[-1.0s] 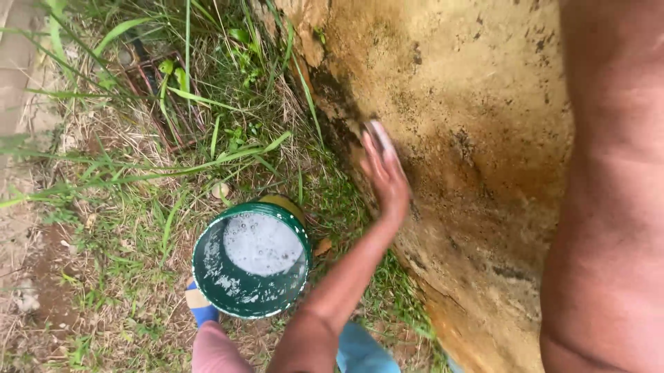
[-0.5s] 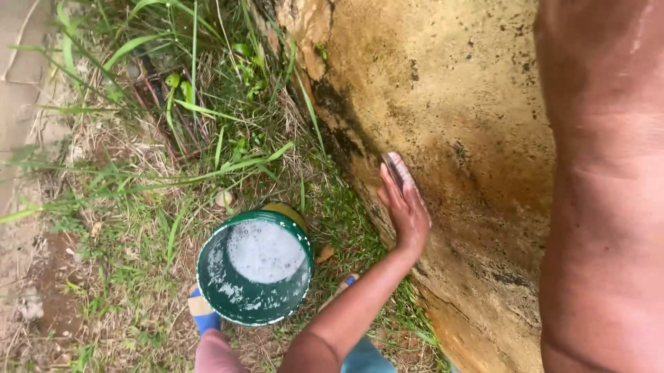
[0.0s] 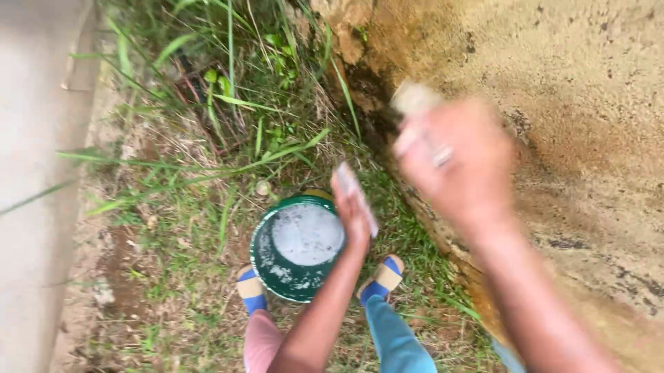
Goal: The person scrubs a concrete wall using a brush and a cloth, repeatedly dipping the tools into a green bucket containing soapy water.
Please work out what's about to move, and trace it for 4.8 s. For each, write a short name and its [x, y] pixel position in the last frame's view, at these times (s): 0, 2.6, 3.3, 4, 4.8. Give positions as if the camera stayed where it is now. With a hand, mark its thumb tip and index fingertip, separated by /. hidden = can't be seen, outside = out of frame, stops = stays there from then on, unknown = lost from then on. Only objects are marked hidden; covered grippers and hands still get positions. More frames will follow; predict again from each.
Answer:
wooden scrub brush: [357, 197] [407, 120] [344, 98] [390, 151] [391, 117]
off-white cloth rag: [417, 109] [516, 37] [408, 107] [401, 115] [399, 110]
left hand: [354, 187]/[339, 167] [412, 134]/[392, 121] [362, 112]/[340, 101] [387, 147]/[371, 133] [385, 128]/[368, 113]
right hand: [442, 126]/[451, 124] [520, 28]/[513, 31] [419, 111]/[424, 103] [405, 112]/[405, 104] [412, 108]/[404, 104]

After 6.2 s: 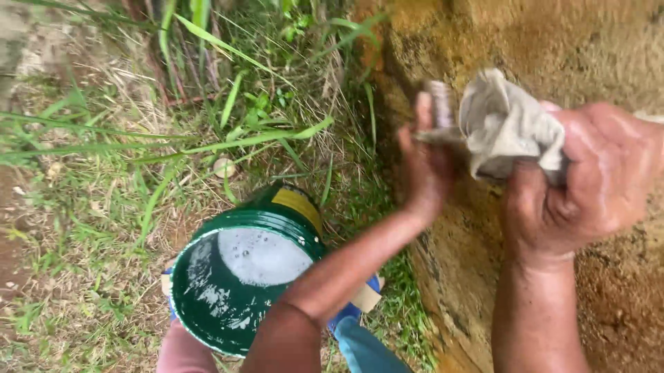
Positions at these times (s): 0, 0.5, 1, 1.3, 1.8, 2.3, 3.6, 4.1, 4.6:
wooden scrub brush: [437, 109] [413, 124] [399, 144] [397, 129] [317, 264] hidden outside outside [622, 308]
off-white cloth rag: [508, 130] [509, 104] [488, 123] [485, 121] [358, 322] hidden hidden hidden outside
left hand: [411, 121]/[392, 99] [403, 128]/[382, 101] [403, 139]/[381, 123] [407, 141]/[387, 118] [312, 338]/[304, 239] [266, 231]/[264, 229] outside outside [589, 345]/[561, 280]
right hand: [513, 123]/[543, 117] [540, 120]/[541, 111] [519, 110]/[514, 97] [505, 129]/[492, 129] [396, 330]/[403, 315] [284, 235]/[291, 231] unknown

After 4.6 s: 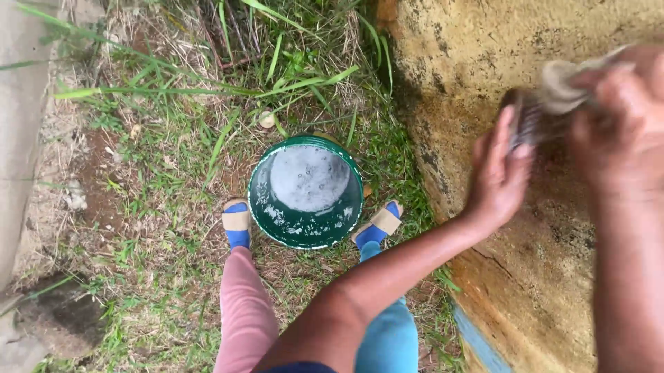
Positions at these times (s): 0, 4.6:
wooden scrub brush: [521, 124] [462, 54]
off-white cloth rag: [569, 85] [547, 144]
left hand: [512, 154]/[491, 114] [461, 66]/[448, 48]
right hand: [547, 90]/[544, 91] [558, 159]/[551, 146]

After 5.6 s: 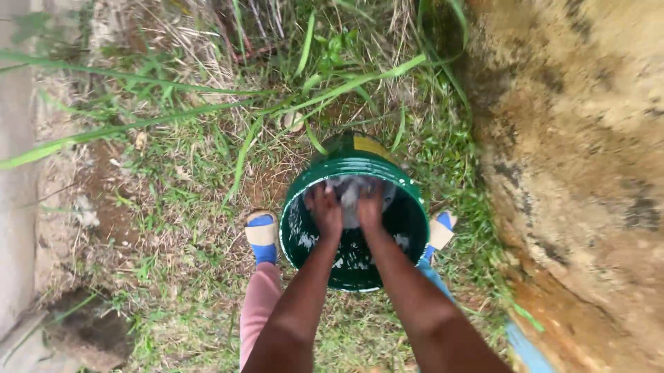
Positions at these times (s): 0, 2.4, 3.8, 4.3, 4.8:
wooden scrub brush: hidden outside [346, 217] [328, 229] [320, 275]
green plastic bucket: [354, 216] [354, 216] [354, 216] [323, 168] [328, 214]
left hand: [331, 190]/[315, 175] outside/[453, 318] [327, 253]/[374, 198] [290, 118]/[295, 68] [300, 183]/[313, 122]

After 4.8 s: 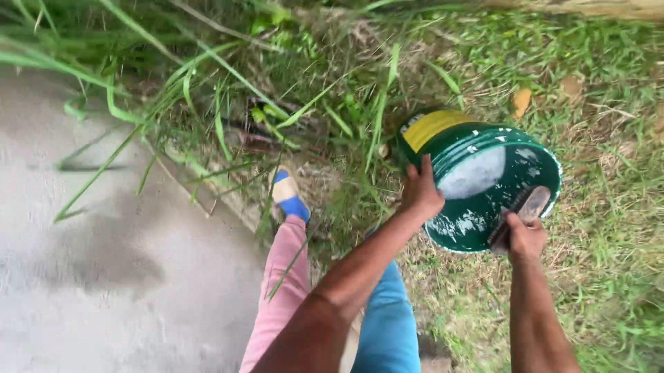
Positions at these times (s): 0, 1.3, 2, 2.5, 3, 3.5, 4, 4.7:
wooden scrub brush: [521, 216] [312, 144] [314, 101] [285, 115] hidden hidden hidden hidden
off-white cloth rag: hidden hidden hidden [272, 112] hidden hidden hidden outside
green plastic bucket: [482, 181] [258, 124] [276, 119] stops
left hand: [447, 187]/[419, 153] [222, 131]/[205, 107] [286, 114]/[290, 95] [271, 106]/[256, 103] unknown
right hand: [508, 211]/[520, 211] [293, 142]/[310, 141] [303, 108]/[322, 97] [288, 104]/[282, 112] unknown

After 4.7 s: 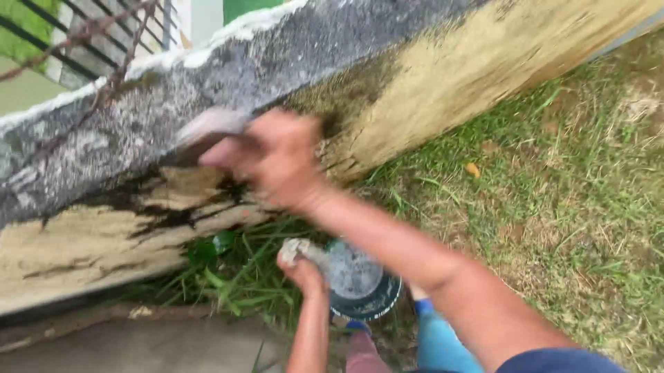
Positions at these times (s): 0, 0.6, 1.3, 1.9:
wooden scrub brush: [216, 135] [355, 100] [366, 255] hidden
off-white cloth rag: [303, 254] [214, 202] [368, 285] hidden
left hand: [304, 235]/[295, 231] [188, 215]/[195, 194] [362, 276]/[350, 276] [349, 261]/[343, 267]
right hand: [223, 167]/[229, 157] [323, 130]/[313, 111] [360, 257]/[355, 234] [366, 262]/[372, 251]

